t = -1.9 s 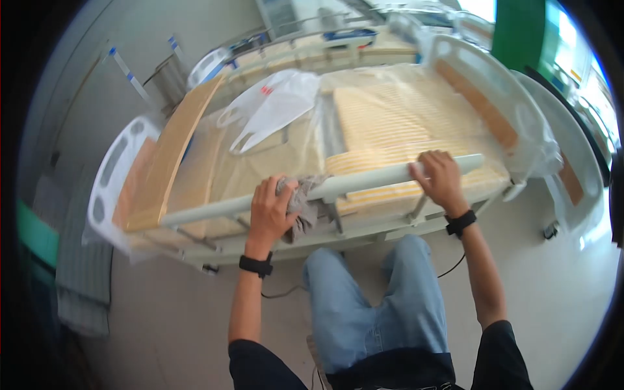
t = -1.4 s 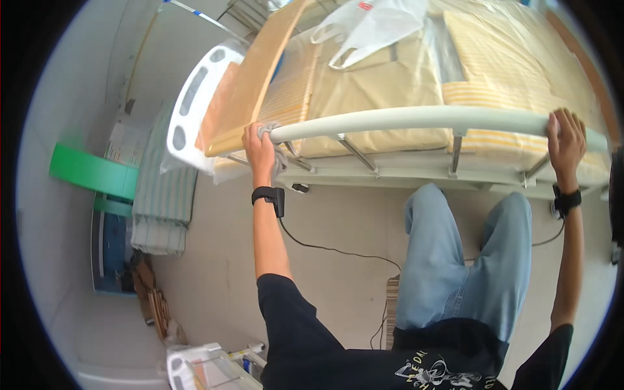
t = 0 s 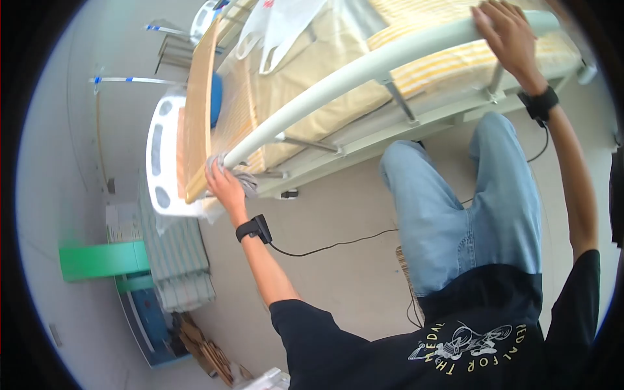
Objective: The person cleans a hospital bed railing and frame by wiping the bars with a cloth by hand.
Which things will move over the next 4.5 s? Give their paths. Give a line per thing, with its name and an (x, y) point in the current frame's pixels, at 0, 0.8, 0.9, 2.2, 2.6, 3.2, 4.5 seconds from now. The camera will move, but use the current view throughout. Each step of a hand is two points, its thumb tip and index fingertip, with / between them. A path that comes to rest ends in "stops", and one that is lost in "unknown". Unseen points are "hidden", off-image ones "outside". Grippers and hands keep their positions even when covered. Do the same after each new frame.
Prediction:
gray cleaning cloth: (237, 177) (462, 49) (429, 57) (291, 134) (279, 129) (274, 134) (293, 157)
left hand: (224, 166)/(216, 156) (446, 55)/(451, 28) (406, 69)/(414, 41) (316, 145)/(271, 119) (313, 129)/(256, 141) (303, 124)/(285, 126) (305, 138)/(299, 132)
right hand: (477, 12)/(483, 12) (487, 14)/(493, 23) stops

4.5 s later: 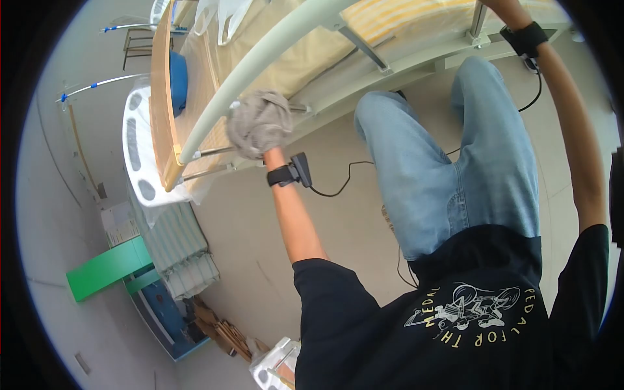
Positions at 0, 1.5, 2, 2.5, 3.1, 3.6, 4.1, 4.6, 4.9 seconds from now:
gray cleaning cloth: (260, 124) (212, 90) (273, 51) (347, 16) (313, 72) (350, 36) (378, 63) (347, 34) (366, 48)
left hand: (271, 102)/(264, 97) (230, 77)/(196, 88) (296, 54)/(245, 37) (356, 31)/outside (335, 69)/(281, 72) (374, 32)/(313, 29) (390, 56)/(356, 43) (363, 27)/(321, 16) (379, 48)/(343, 33)

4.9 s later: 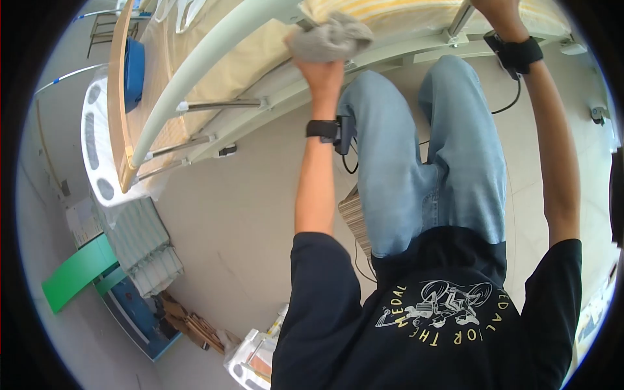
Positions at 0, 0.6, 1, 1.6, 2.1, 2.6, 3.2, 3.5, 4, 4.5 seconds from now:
gray cleaning cloth: (330, 39) (319, 28) (325, 38) (328, 44) hidden hidden (395, 82) (522, 75) (521, 4) (481, 12)
left hand: (344, 40)/(306, 23) (336, 26)/(274, 20) (339, 35)/(308, 21) (342, 42)/(317, 32) unknown

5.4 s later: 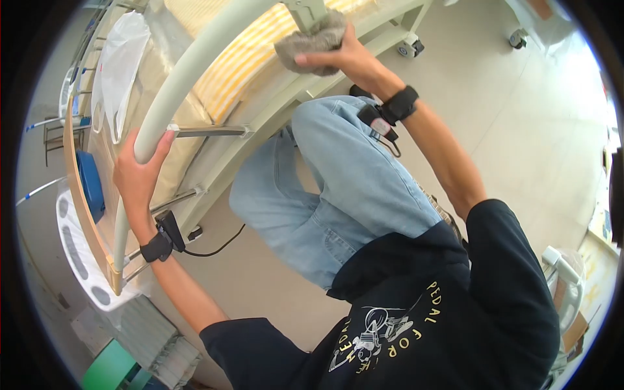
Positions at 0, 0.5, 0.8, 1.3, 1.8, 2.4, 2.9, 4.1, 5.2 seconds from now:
gray cleaning cloth: (310, 47) (313, 57) (308, 44) (321, 53) (314, 16) (331, 17) (366, 3) (358, 23) (312, 41)
left hand: (168, 130)/(151, 133) (168, 129)/(150, 138) (167, 131)/(151, 135) (167, 130)/(149, 143) stops
right hand: (298, 57)/(319, 19) (306, 66)/(315, 39) (299, 51)/(308, 28) (318, 59)/(319, 35) (303, 19)/outside (326, 23)/outside outside (355, 10)/(348, 3) (309, 37)/(303, 19)

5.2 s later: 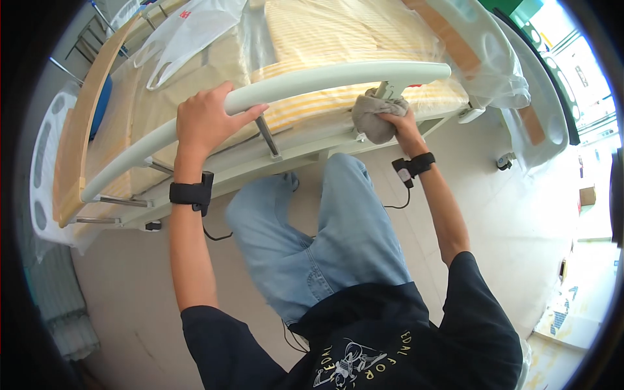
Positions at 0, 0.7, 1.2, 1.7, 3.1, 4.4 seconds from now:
gray cleaning cloth: (376, 114) (393, 105) (388, 108) (404, 103) (453, 101) (375, 83)
right hand: (378, 111)/(378, 96) (401, 93)/(395, 85) (389, 102)/(387, 88) (413, 88)/(399, 80) (461, 90)/(460, 80) (371, 84)/(367, 58)

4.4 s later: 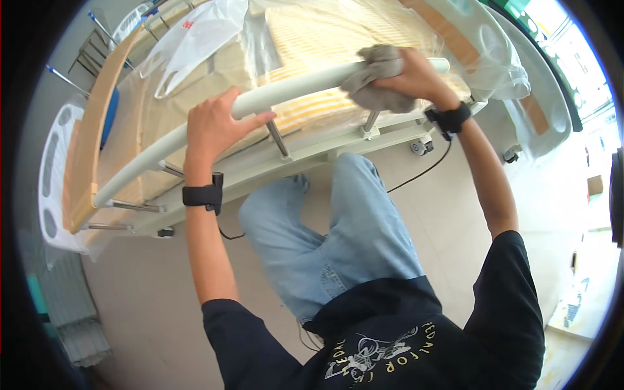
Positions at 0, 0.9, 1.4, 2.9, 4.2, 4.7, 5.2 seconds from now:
gray cleaning cloth: (376, 80) (292, 78) (276, 76) (416, 51) (212, 121) (104, 187) (238, 107)
left hand: (271, 111)/(241, 103) (274, 110)/(243, 67) (271, 98)/(241, 71) (260, 95)/(244, 69) (207, 132)/(195, 102) (107, 184)/(94, 174) (254, 108)/(227, 78)
right hand: (373, 81)/(367, 57) (279, 62)/(312, 62) (265, 74)/(271, 59) (417, 54)/(430, 47) (413, 62)/(410, 49) (411, 62)/(408, 48) (404, 62)/(402, 48)

